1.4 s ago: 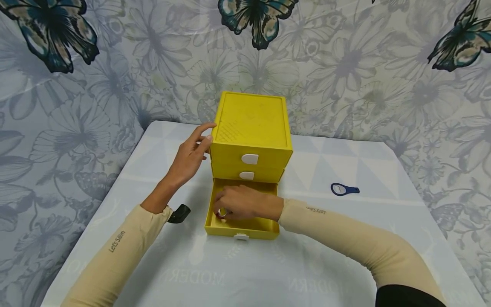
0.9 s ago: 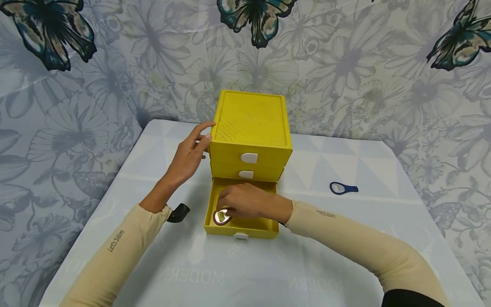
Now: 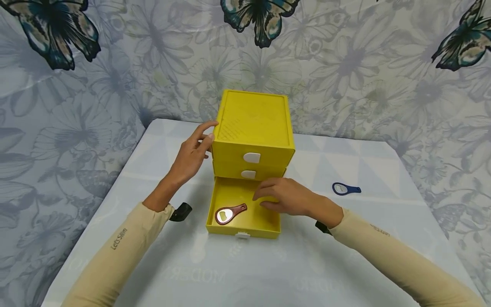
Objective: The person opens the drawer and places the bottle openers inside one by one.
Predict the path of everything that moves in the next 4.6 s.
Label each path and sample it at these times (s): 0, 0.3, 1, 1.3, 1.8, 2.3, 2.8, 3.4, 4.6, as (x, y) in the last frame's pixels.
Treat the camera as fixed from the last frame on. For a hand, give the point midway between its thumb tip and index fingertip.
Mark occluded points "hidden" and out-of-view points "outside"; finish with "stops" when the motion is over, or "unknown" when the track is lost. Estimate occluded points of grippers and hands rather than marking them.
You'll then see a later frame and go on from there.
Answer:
blue bottle opener: (346, 189) (346, 189) (346, 189) (346, 189) (346, 189) (342, 188) (342, 188) (338, 187) (315, 187)
right hand: (258, 206) (274, 197) (305, 188) (317, 187) (329, 193) (335, 195) (337, 193) (332, 192) (307, 192)

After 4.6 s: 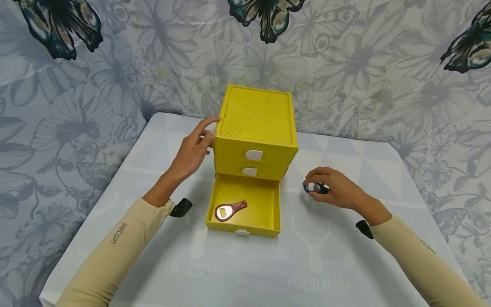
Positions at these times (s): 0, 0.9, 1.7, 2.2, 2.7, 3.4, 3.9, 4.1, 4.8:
blue bottle opener: (318, 188) (295, 192) (268, 194) (258, 196) (256, 199) (255, 193) stops
right hand: (308, 192) (285, 197) (257, 200) (248, 202) (248, 201) (254, 208) (256, 237) (254, 249) (250, 241)

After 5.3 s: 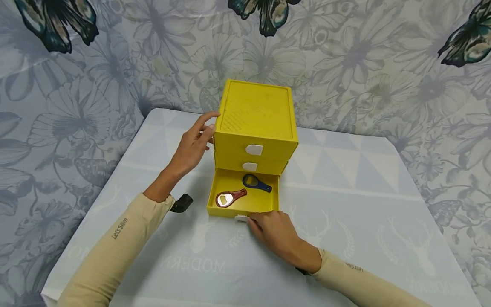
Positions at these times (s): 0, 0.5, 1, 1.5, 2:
yellow drawer with white handle: (244, 197) (245, 190) (246, 184) (246, 179) (247, 177)
right hand: (251, 226) (252, 212) (253, 200) (252, 187) (255, 185)

